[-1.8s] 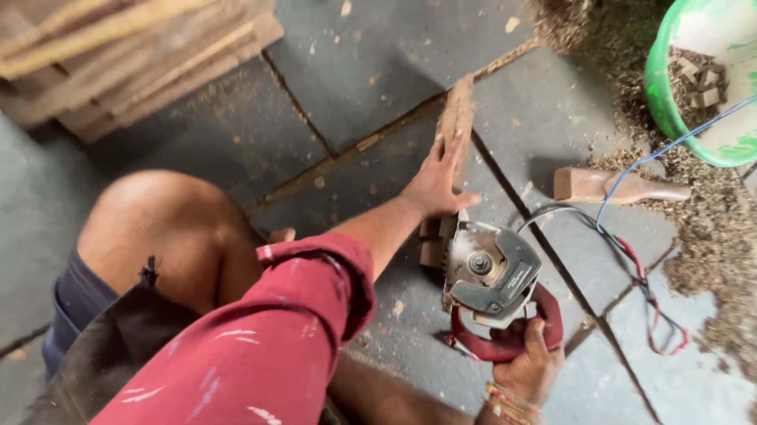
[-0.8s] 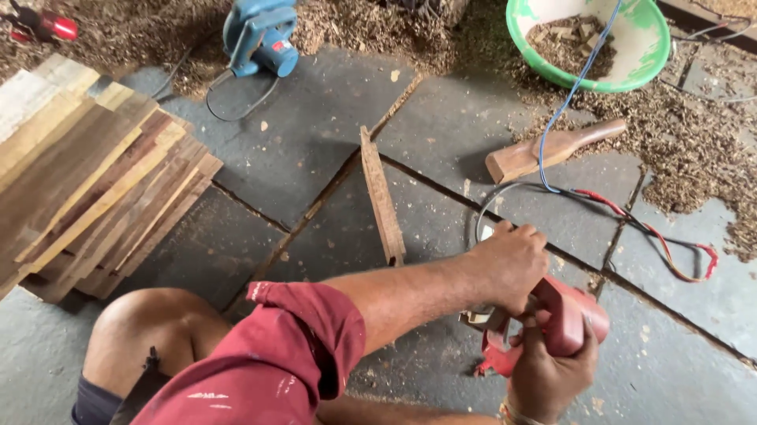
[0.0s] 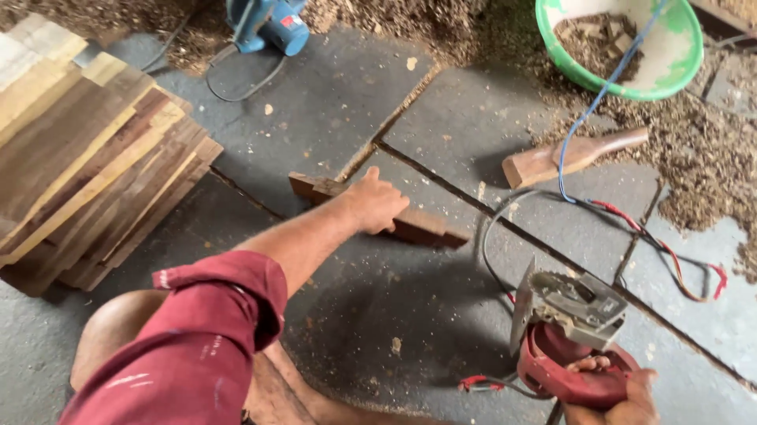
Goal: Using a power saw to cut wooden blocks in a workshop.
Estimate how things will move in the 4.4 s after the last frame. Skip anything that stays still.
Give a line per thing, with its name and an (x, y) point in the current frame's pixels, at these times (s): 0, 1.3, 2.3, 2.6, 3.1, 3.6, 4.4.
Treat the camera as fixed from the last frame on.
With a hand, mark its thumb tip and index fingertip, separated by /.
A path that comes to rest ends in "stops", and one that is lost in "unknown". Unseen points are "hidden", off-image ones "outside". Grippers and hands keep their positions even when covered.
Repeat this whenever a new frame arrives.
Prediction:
red circular power saw: (570, 336) (474, 274) (469, 253) (503, 300) (577, 366) (580, 359) (503, 311)
reddish-brown wooden plank: (381, 213) (368, 216) (365, 216) (368, 210) (373, 201) (378, 240) (357, 226)
left hand: (392, 233)/(393, 211) (383, 220)/(386, 218) (379, 223)/(382, 221) (375, 235)/(385, 214) (375, 226)/(390, 194) (396, 240)/(393, 186) (360, 244)/(366, 217)
right hand: (655, 373)/(610, 355) (483, 291)/(498, 275) (478, 265)/(494, 252) (534, 326)/(534, 324) (618, 395)/(608, 392) (624, 386)/(616, 382) (516, 332)/(528, 323)

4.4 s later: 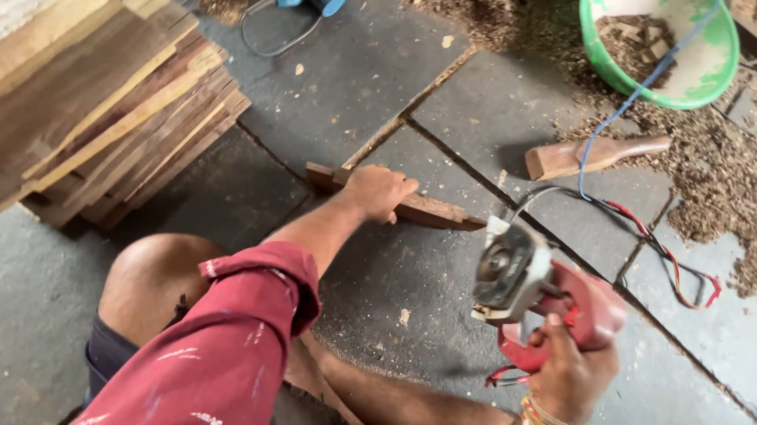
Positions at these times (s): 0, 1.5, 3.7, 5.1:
red circular power saw: (542, 295) (495, 224) (547, 313) (497, 218)
reddish-brown wooden plank: (396, 201) (362, 197) (281, 117) (281, 117)
brown plank with yellow edge: (65, 89) (65, 89) (384, 212) (369, 196)
left hand: (396, 219)/(404, 193) (385, 199)/(393, 196) (387, 220)/(406, 207) (397, 201)/(401, 196)
right hand: (553, 316)/(565, 308) (504, 240)/(515, 228) (555, 332)/(561, 305) (504, 239)/(516, 222)

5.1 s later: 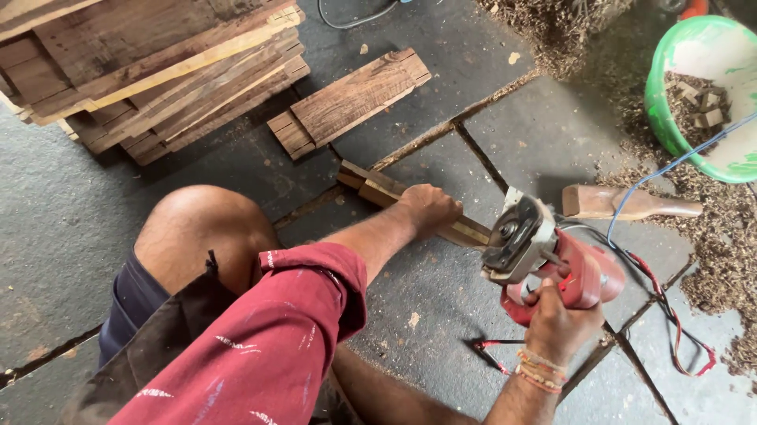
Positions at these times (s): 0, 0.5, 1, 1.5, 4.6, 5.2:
red circular power saw: (546, 260) (579, 357) (584, 342) (560, 311) (571, 358) (548, 298)
brown plank with yellow edge: (416, 207) (435, 231) (441, 219) (437, 216) (338, 85) (338, 85)
tan and brown wooden plank: outside outside outside hidden (442, 230) (419, 203)
left hand: (443, 217)/(446, 213) (453, 212)/(469, 174) (435, 231)/(443, 210) (430, 215)/(446, 206) (405, 229)/(416, 214) (412, 211)/(424, 200)
right hand: (549, 282)/(566, 269) (586, 377)/(605, 367) (599, 370)/(612, 360) (558, 327)/(567, 325) (582, 387)/(592, 358) (550, 321)/(558, 315)

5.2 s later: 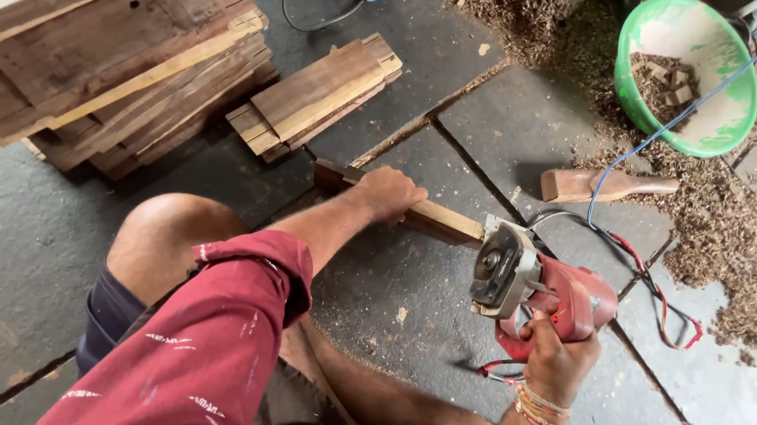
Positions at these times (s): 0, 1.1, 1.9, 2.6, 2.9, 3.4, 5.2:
red circular power saw: (538, 289) (531, 249) (593, 341) (541, 290) (540, 280) (543, 254) (550, 308)
tan and brown wooden plank: (405, 204) (396, 202) (421, 218) (409, 208) (407, 207) (409, 201) (320, 78)
left hand: (400, 213)/(412, 201) (396, 212)/(413, 204) (412, 226)/(425, 213) (420, 223)/(426, 210) (421, 226)/(424, 212) (424, 225)/(428, 208) (94, 56)/outside
right hand: (541, 312)/(549, 306) (535, 268)/(554, 251) (604, 376)/(628, 359) (542, 311)/(553, 304) (544, 299)/(559, 287) (549, 276)/(571, 255) (618, 299)/(598, 279)

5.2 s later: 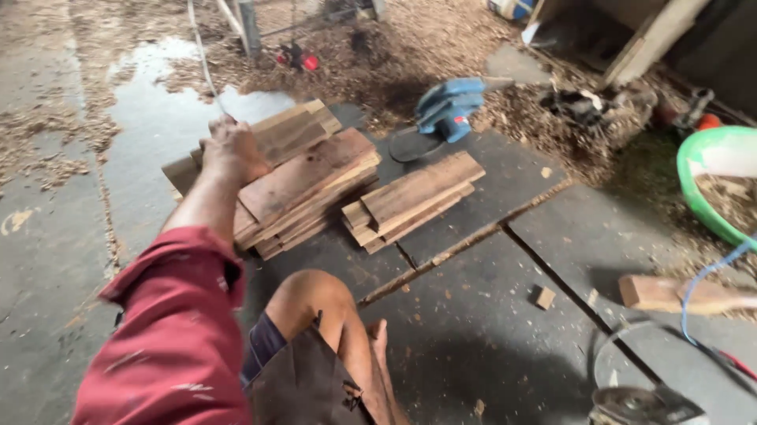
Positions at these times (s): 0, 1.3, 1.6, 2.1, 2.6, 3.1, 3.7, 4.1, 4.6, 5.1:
red circular power saw: (645, 408) (607, 382) (591, 359) (582, 344) (581, 334) (649, 415) (662, 411) (631, 396) (599, 370) (587, 352)
pale and dark two-tone plank: (242, 144) (472, 285) (465, 279) (461, 278) (462, 277) (469, 288) (463, 295) (482, 286) (473, 281) (470, 275)
left hand: (267, 168)/(240, 134) (474, 298)/(485, 285) (470, 292)/(483, 286) (470, 290)/(480, 286) (468, 289)/(482, 285) (488, 301)/(483, 263) (446, 301)/(483, 300) (480, 295)/(492, 285) stops
right hand: (731, 404)/(701, 378) (614, 403)/(623, 401) (594, 380)/(611, 369) (588, 366)/(602, 353) (585, 355)/(607, 339) outside outside outside/(663, 414) (602, 395)/(615, 387) (594, 375)/(611, 360)

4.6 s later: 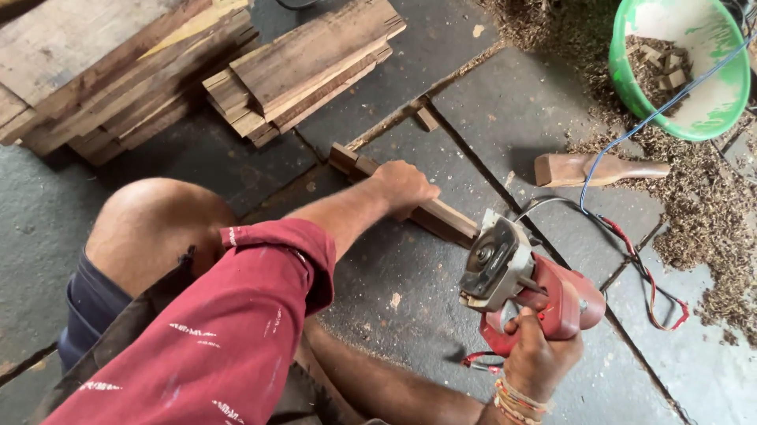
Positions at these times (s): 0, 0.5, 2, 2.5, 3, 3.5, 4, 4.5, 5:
red circular power saw: (526, 283) (518, 268) hidden hidden (556, 318) (532, 267) (518, 249) (518, 230) (540, 299)
pale and dark two-tone plank: (405, 197) (402, 191) (312, 32) (322, 38) stops
reddish plank with knot hole: (77, 41) (77, 41) (77, 41) outside (426, 208) (405, 188) (388, 182) (387, 186) (411, 183)
left hand: (408, 204)/(425, 195) (407, 205)/(422, 199) (307, 79)/(333, 28) (181, 63)/outside (398, 209)/(413, 192) (408, 198)/(421, 191) (406, 194)/(418, 193) (409, 197)/(419, 192) (420, 190)/(422, 151)
right hand: (527, 305)/(539, 297) (523, 289)/(539, 275) unknown

